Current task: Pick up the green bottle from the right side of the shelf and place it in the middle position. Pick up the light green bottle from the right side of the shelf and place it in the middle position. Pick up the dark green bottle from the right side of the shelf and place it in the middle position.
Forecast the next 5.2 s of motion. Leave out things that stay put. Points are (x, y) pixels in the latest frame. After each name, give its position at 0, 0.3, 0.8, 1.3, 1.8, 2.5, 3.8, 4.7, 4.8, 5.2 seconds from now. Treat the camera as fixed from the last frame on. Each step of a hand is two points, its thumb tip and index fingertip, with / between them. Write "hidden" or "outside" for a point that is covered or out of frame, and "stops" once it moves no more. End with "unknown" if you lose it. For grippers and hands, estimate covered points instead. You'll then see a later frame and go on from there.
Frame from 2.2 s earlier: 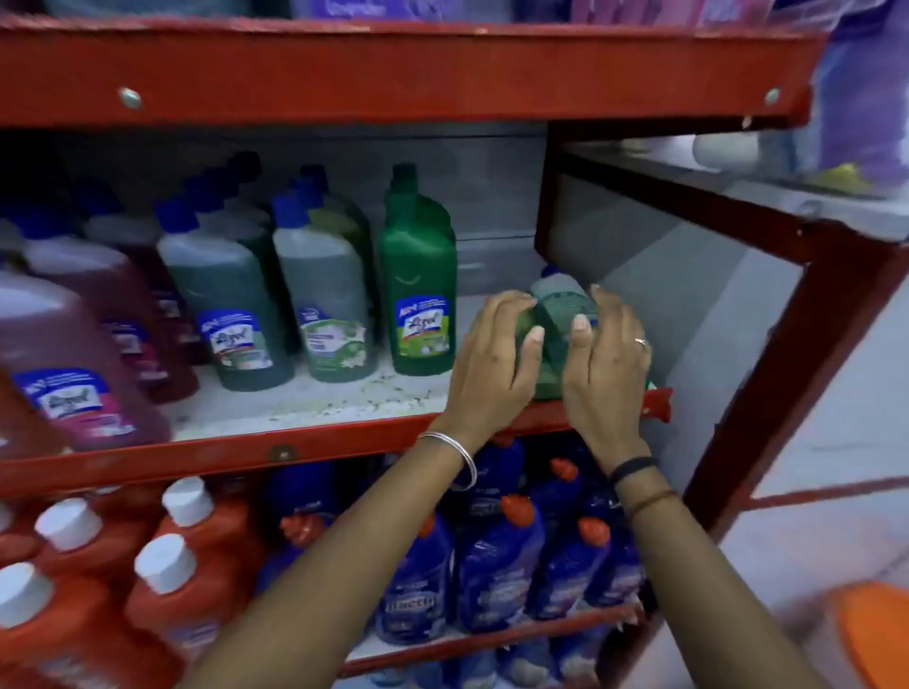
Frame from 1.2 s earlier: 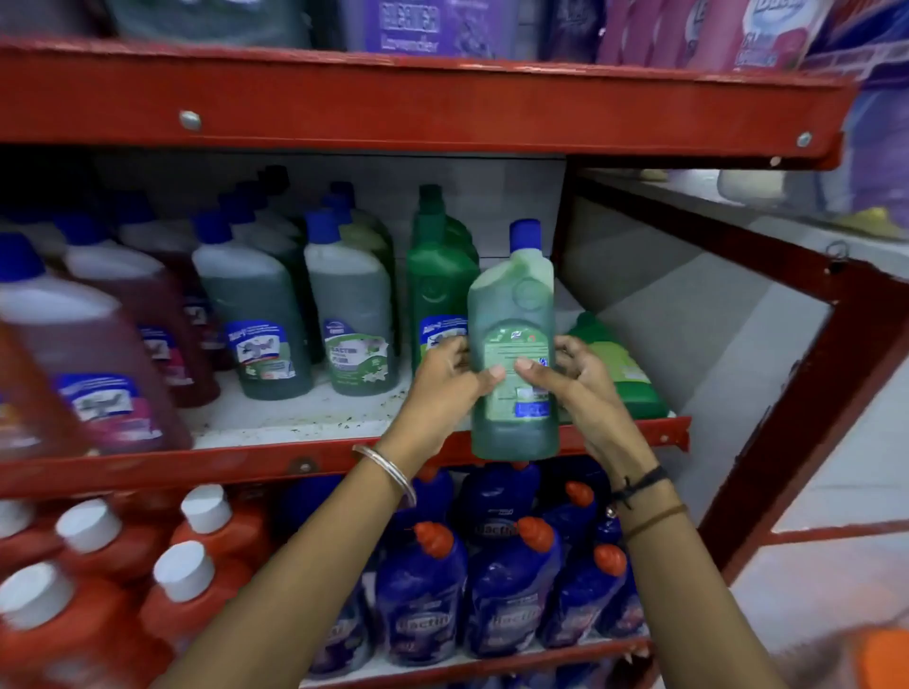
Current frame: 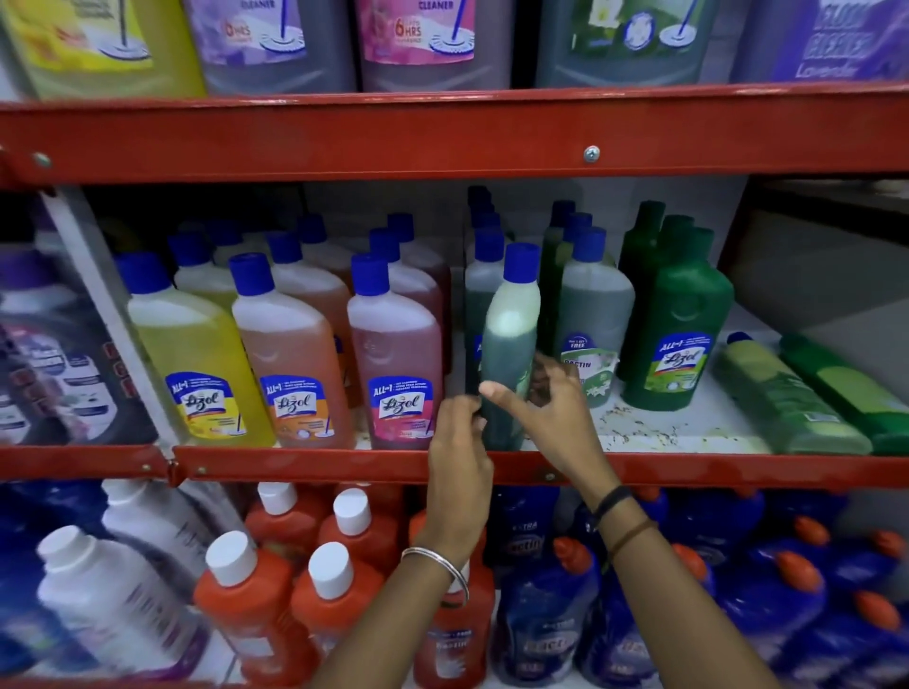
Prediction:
light green Bactin bottle with blue cap: (784, 399) (784, 399) (784, 399) (784, 399) (791, 386) (775, 367) (607, 349) stops
dark green Lizol bottle with green cap: (855, 393) (855, 393) (855, 393) (855, 393) (855, 393) (855, 393) (855, 393) (861, 391) (857, 393) (843, 373)
left hand: (470, 424)/(485, 409) (511, 422)/(481, 370) (506, 421)/(464, 370) (755, 384)/(748, 358) (800, 369)/(730, 376) (754, 397)/(739, 379) (618, 418)/(558, 356) (855, 405)/(831, 374) (868, 402)/(826, 387) (852, 400)/(781, 357)
right hand: (484, 386)/(519, 353) (510, 391)/(511, 366) (525, 381)/(518, 361) (803, 388)/(802, 376) (833, 391)/(839, 392) (790, 383)/(782, 369) (624, 366)/(614, 342) (892, 396)/outside (890, 395)/(899, 414) (865, 403)/(859, 400)

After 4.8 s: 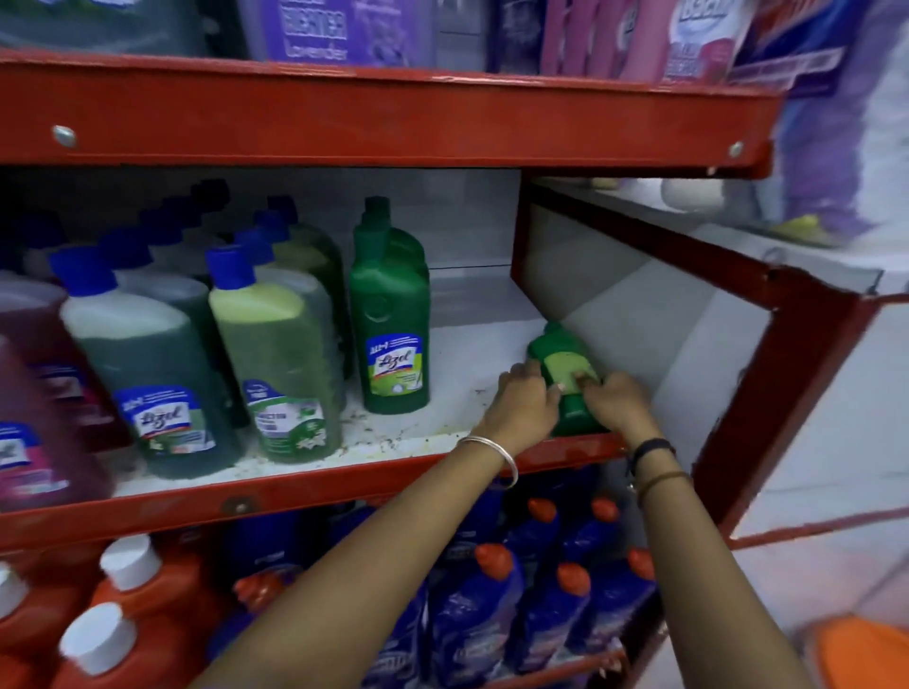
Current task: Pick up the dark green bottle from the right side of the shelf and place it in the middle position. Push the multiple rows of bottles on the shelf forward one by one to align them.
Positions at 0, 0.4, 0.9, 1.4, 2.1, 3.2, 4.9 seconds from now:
dark green Lizol bottle with green cap: (568, 376) (553, 360) (442, 349) (399, 351) (399, 353) (397, 365) (397, 365)
left hand: (558, 386)/(537, 374) (547, 386)/(499, 349) (385, 402)/(370, 341) (382, 423)/(350, 376) (367, 429)/(348, 361) (217, 415)/(221, 378) unknown
right hand: (580, 377)/(597, 393) (559, 387)/(561, 384) (405, 421)/(431, 362) (390, 400)/(423, 370) (409, 382)/(415, 350) (252, 461)/(312, 387) unknown

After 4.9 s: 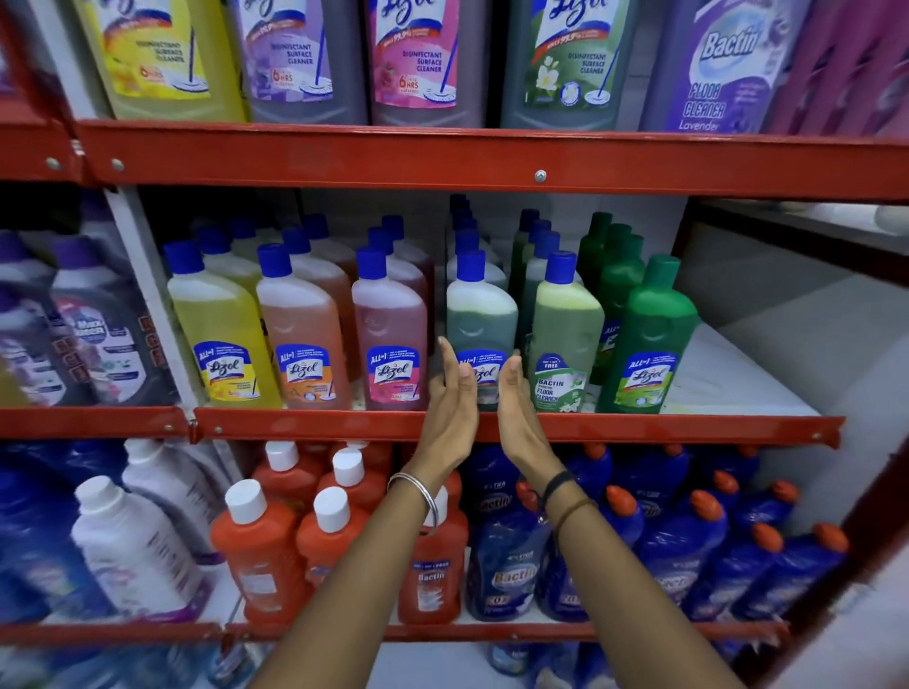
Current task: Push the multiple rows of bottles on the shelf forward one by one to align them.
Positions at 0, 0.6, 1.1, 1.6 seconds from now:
orange Lizol bottle with blue cap: (300, 331) (300, 331) (289, 331) (277, 331)

